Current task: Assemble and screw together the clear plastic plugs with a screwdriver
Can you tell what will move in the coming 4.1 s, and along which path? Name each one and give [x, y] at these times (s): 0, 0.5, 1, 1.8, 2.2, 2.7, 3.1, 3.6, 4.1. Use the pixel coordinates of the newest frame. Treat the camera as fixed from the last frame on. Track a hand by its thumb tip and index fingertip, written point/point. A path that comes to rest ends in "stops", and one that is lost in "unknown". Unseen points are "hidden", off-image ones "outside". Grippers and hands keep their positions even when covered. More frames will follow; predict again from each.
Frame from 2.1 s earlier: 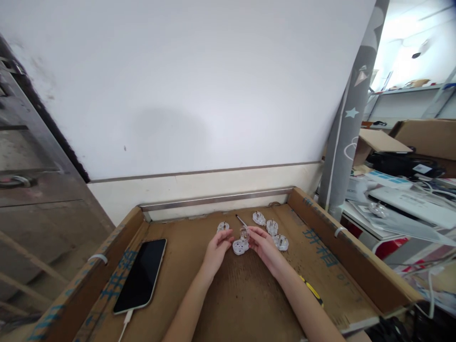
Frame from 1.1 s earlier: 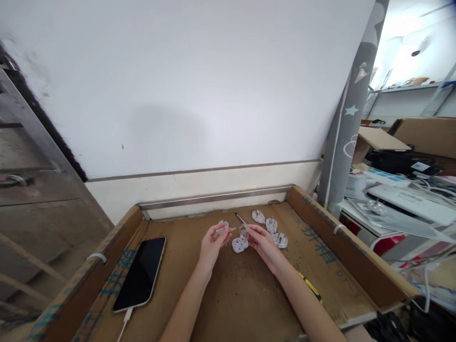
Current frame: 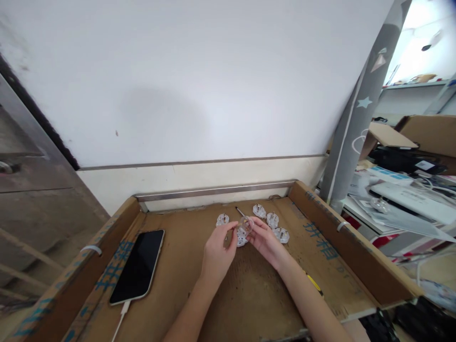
white round plug body: [242, 239] [242, 239] [242, 239] [242, 239] [241, 241] [234, 233] [231, 234] stops
clear plastic plug cover: [244, 225] [245, 228] [245, 228] [244, 228] [246, 225] [237, 229] [231, 233] stops
left hand: [233, 233]/[238, 225] [236, 235]/[242, 227] [235, 235]/[243, 227] [238, 231]/[239, 227] [243, 251]/[241, 235] [231, 241]/[233, 225] stops
right hand: [251, 223]/[247, 221] [250, 223]/[247, 221] [248, 226]/[245, 224] [247, 226]/[245, 225] [249, 220]/[247, 224] [244, 229]/[240, 228] [240, 233]/[235, 231] [241, 235]/[235, 232] [239, 240]/[231, 233]

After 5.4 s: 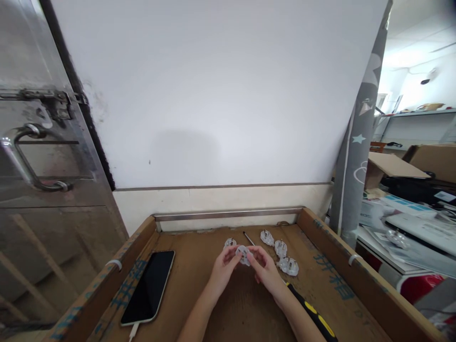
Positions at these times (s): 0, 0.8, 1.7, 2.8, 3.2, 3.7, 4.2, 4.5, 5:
left hand: [243, 251]/[242, 248] [240, 250]/[241, 256] [241, 251]/[242, 252] [238, 254]/[242, 244] [239, 250]/[241, 253] [242, 251]/[245, 259] [243, 252]/[244, 254] stops
right hand: [247, 255]/[245, 252] [246, 254]/[242, 253] [246, 254]/[242, 256] [247, 255]/[246, 251] [247, 254]/[245, 258] [250, 252]/[249, 263] [246, 256]/[246, 255] [248, 255]/[245, 251] [250, 254]/[246, 249]

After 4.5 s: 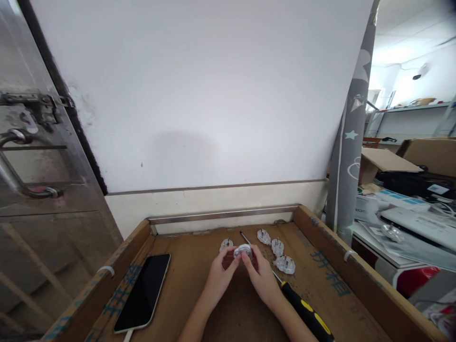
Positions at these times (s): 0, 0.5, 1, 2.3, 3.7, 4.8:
black and yellow screwdriver: [288, 290] [288, 290] [288, 290] [288, 290] [288, 290] [289, 301]
white round plug body: [243, 251] [242, 253] [242, 254] [239, 257] [238, 259] [226, 248]
left hand: [242, 256]/[240, 251] [242, 259]/[241, 252] [243, 260]/[245, 261] [242, 263]/[244, 256] [241, 265]/[244, 257] [228, 248]/[224, 241]
right hand: [244, 256]/[241, 253] [245, 255]/[242, 250] [246, 255]/[243, 249] [246, 255]/[241, 247] [244, 257]/[240, 252] [300, 324]/[295, 300]

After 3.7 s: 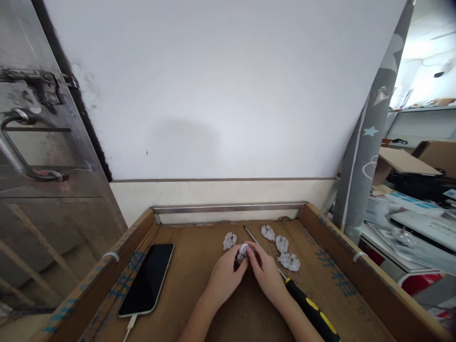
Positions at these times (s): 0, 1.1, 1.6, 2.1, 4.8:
black and yellow screwdriver: [292, 286] [293, 297] [297, 307] [307, 329] hidden
white round plug body: [242, 253] [230, 241] [224, 237] [223, 237] [255, 275]
left hand: [245, 259]/[248, 251] [233, 241]/[229, 234] [225, 238]/[223, 231] [225, 237]/[223, 232] [253, 270]/[260, 264]
right hand: [249, 251]/[244, 245] [304, 320]/[299, 297] unknown

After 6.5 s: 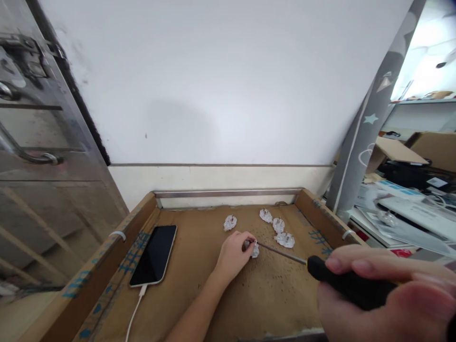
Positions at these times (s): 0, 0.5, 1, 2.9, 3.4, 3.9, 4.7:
black and yellow screwdriver: [328, 272] [312, 270] [322, 262] hidden [317, 265] [319, 268] [317, 269]
right hand: [448, 289]/[361, 277] [364, 272]/[325, 265] [376, 252]/[335, 258] unknown

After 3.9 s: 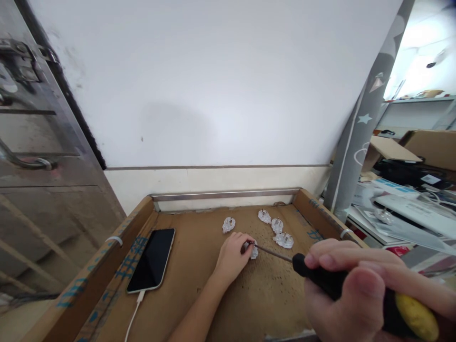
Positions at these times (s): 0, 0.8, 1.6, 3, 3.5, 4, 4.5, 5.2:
black and yellow screwdriver: [313, 271] [312, 272] [304, 271] [302, 254] [299, 251] [297, 243] [302, 221] [293, 220]
right hand: [378, 276]/[332, 267] [375, 279]/[331, 272] [320, 267]/[340, 277] [328, 240]/[340, 250] [320, 230]/[333, 240] [301, 217]/[327, 224] [319, 183]/[330, 187] [304, 180]/[313, 185]

